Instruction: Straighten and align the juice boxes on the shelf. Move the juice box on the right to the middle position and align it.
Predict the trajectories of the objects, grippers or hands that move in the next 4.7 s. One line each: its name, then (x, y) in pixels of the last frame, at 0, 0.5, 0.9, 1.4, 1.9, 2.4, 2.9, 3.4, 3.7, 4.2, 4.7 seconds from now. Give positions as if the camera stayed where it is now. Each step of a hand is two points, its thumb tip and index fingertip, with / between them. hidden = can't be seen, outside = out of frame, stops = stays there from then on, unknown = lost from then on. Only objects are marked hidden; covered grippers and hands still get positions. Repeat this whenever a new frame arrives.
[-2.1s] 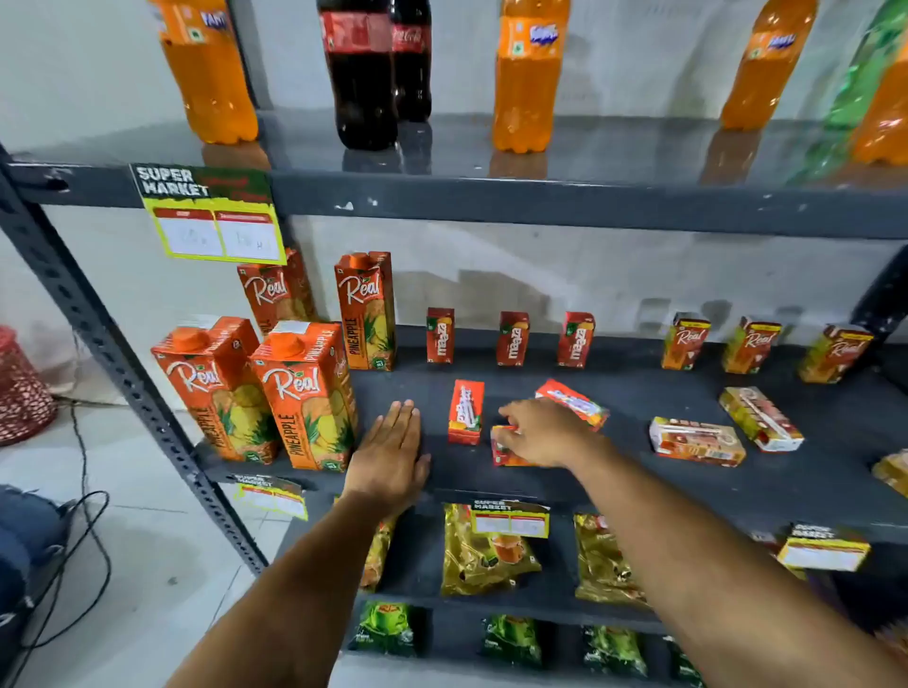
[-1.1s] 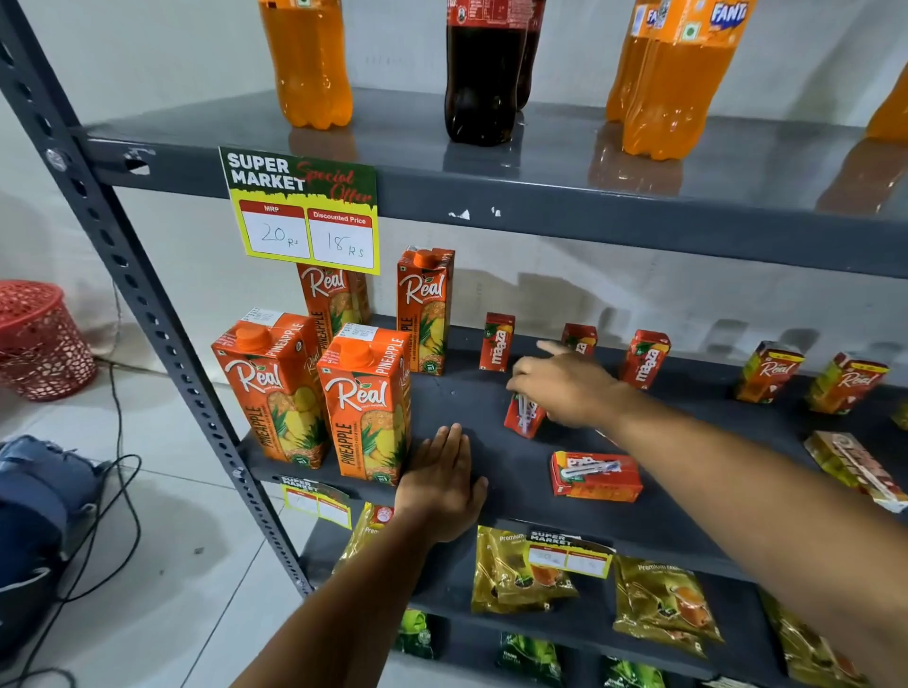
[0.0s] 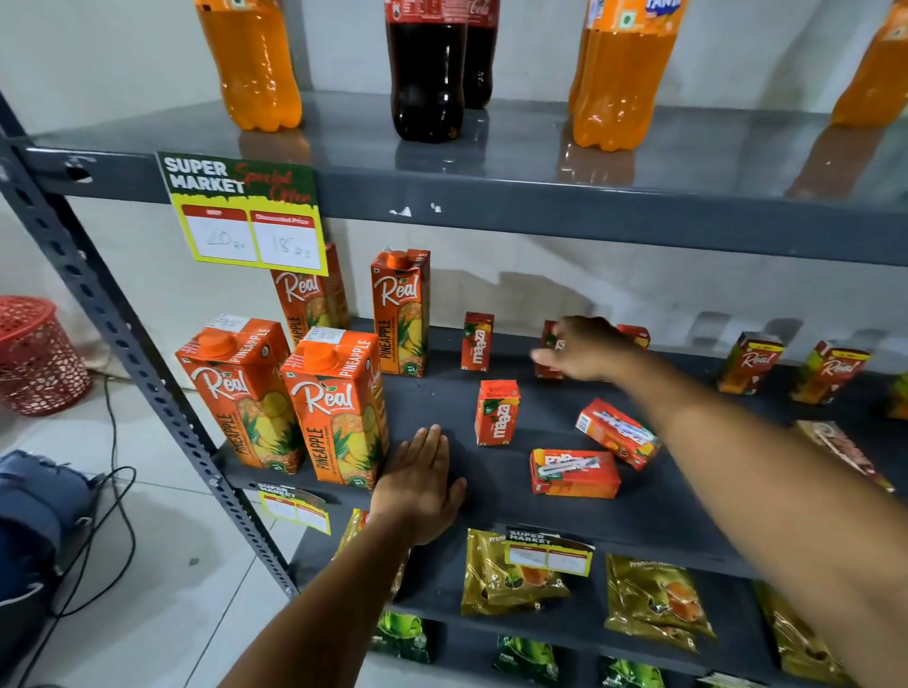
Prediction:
small red Maaza juice box: (617, 433) (614, 415) (633, 423) (636, 422) (644, 421) stops
small red Maaza juice box: (575, 472) (575, 472) (575, 472) (575, 472) (575, 472) (554, 449) (563, 427) stops
left hand: (461, 475)/(440, 426) (459, 475)/(439, 428) (460, 474)/(439, 426) (460, 474)/(440, 427) (460, 474)/(440, 427) (459, 475)/(440, 428) (460, 476)/(440, 428) (461, 475)/(440, 428) (460, 477)/(441, 430) (653, 542)/(640, 483) (719, 522)/(673, 470)
right hand: (542, 372)/(572, 357) (643, 441)/(644, 406) (641, 411)/(620, 398) (647, 419)/(640, 380) (586, 459)/(572, 409) (544, 460)/(548, 411) (533, 412)/(575, 399) (581, 426)/(556, 404) (589, 407)/(547, 402) (822, 428)/(827, 408) (828, 494)/(863, 484)

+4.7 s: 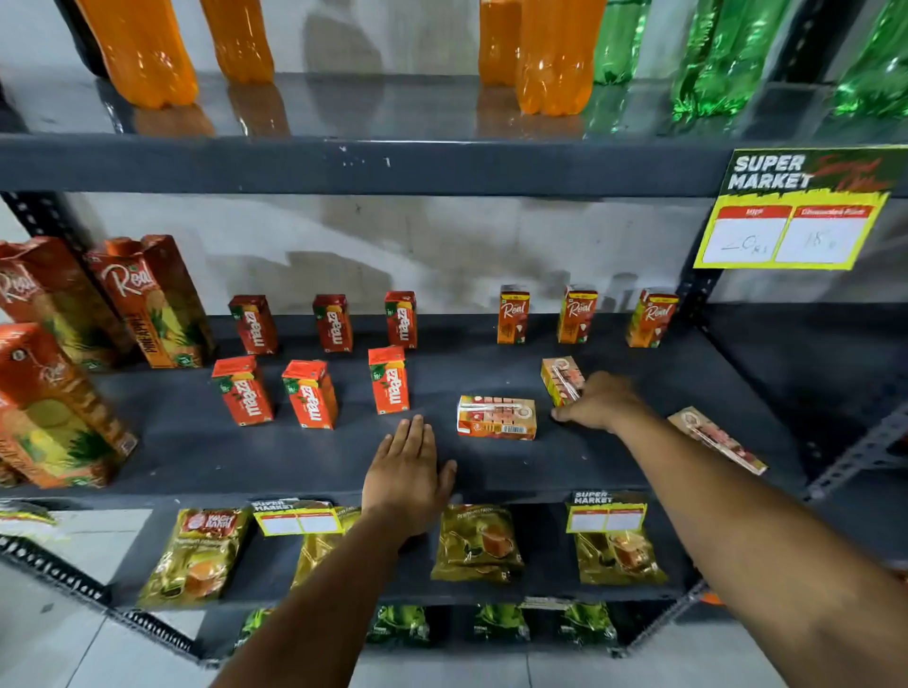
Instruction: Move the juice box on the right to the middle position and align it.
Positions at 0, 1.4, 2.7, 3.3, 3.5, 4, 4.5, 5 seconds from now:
small orange Real juice box: (565, 383) (587, 388) (593, 382) stops
small orange Real juice box: (718, 440) (718, 440) (717, 428) (689, 391) (690, 391) (680, 392) (678, 384) (678, 384)
right hand: (546, 419)/(582, 406) (560, 360)/(599, 356) (719, 454)/(737, 414) (703, 364)/(658, 352) (709, 363)/(663, 354) (659, 374)/(701, 363) (626, 350)/(627, 330) (500, 442)/(498, 398)

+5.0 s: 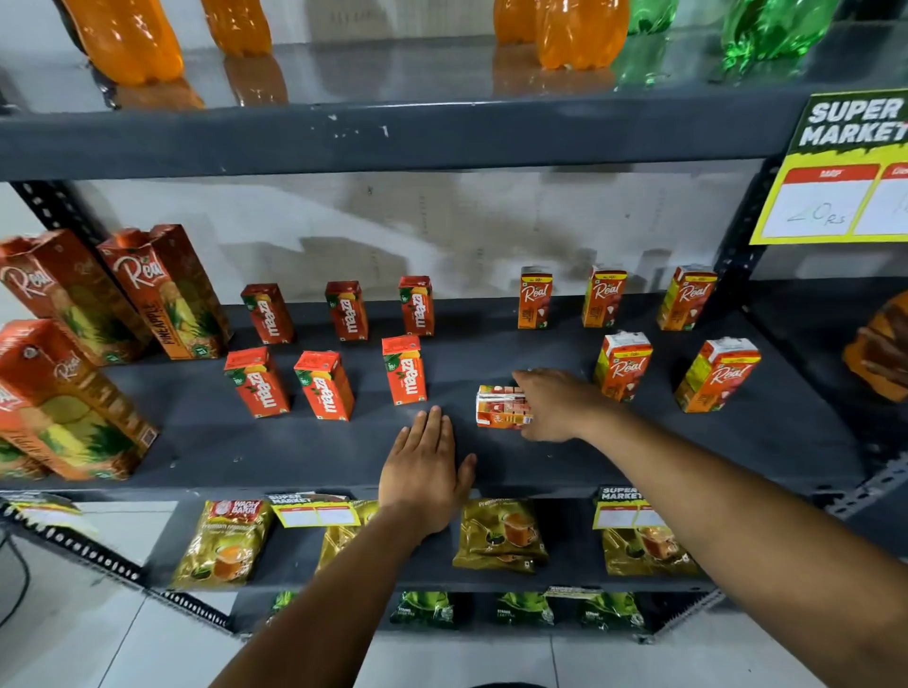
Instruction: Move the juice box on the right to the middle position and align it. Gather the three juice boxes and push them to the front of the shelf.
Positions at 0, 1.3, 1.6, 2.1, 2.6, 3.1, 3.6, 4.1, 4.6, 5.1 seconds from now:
small orange Real juice box: (621, 366) (621, 366) (621, 366) (621, 366) (621, 366) (621, 366) (621, 366) (628, 367) (625, 367) (634, 388)
small orange Real juice box: (717, 374) (717, 374) (717, 374) (717, 374) (717, 374) (717, 374) (736, 367) (693, 360) (683, 358) (694, 385)
small orange Real juice box: (505, 407) (528, 376) (525, 386) (529, 387) (530, 376) (530, 376) (537, 370) (583, 368) (580, 368) (585, 388)
left hand: (470, 450)/(441, 408) (469, 450)/(442, 406) (470, 450)/(443, 407) (471, 452)/(442, 408) (469, 451)/(443, 408) (516, 424)/(484, 379) (536, 403)/(521, 383) (579, 404)/(563, 374) (585, 412)/(573, 372) (600, 434)/(590, 395)
right hand: (522, 434)/(519, 386) (496, 394)/(551, 371) (500, 329)/(538, 329) (536, 370)/(518, 361) (602, 344)/(562, 290) (747, 408)/(766, 362) (688, 404)/(691, 377) (647, 403)/(649, 372) (636, 414)/(634, 375) (645, 436)/(638, 390)

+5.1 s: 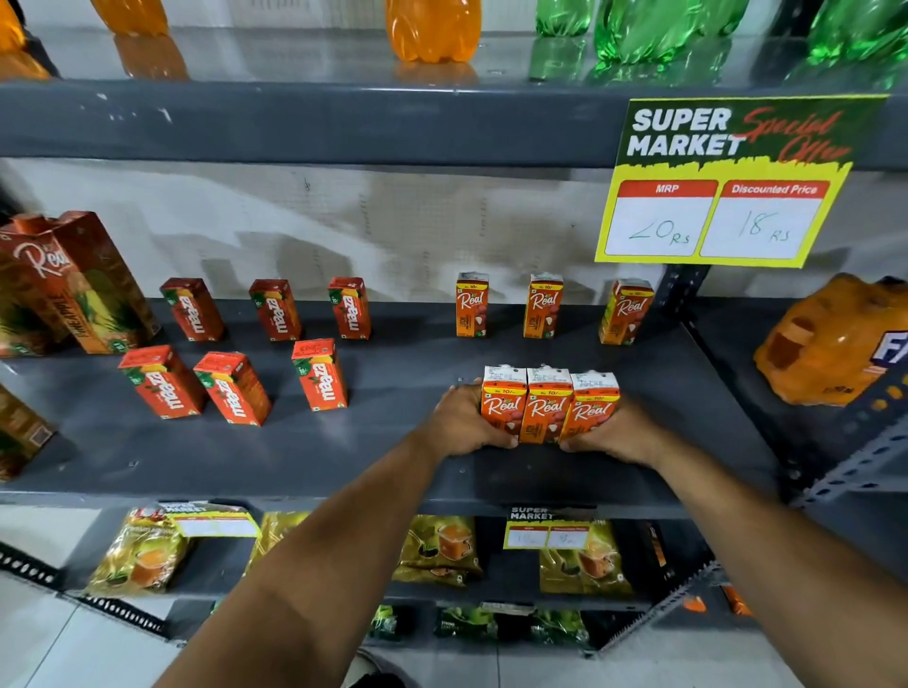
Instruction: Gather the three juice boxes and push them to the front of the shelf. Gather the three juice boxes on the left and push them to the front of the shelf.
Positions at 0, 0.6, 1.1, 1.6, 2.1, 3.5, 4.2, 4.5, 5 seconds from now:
small red Maaza juice box: (162, 382) (162, 382) (162, 382) (162, 382) (162, 382) (198, 394) (167, 429) stops
small red Maaza juice box: (319, 374) (319, 374) (319, 374) (319, 374) (319, 374) (254, 396) (246, 431) stops
small red Maaza juice box: (233, 387) (233, 387) (233, 387) (233, 387) (233, 387) (222, 399) (202, 435) stops
small orange Real juice box: (546, 404) (553, 440) (554, 441) stops
small orange Real juice box: (589, 406) (603, 445) (604, 447) (603, 447) (603, 447) hidden hidden hidden hidden
small orange Real juice box: (502, 401) (505, 435) stops
left hand: (517, 450)/(514, 408) (524, 485)/(512, 436) (522, 490)/(513, 437) (378, 507)/(374, 441) (166, 434)/(131, 384) (217, 434)/(225, 390) (191, 475)/(198, 431) stops
right hand: (557, 454)/(559, 405) (565, 490)/(572, 445) (566, 495)/(571, 447) (623, 573)/(617, 526) (340, 432)/(367, 362) (229, 440)/(254, 402) (224, 483)/(241, 445) stops

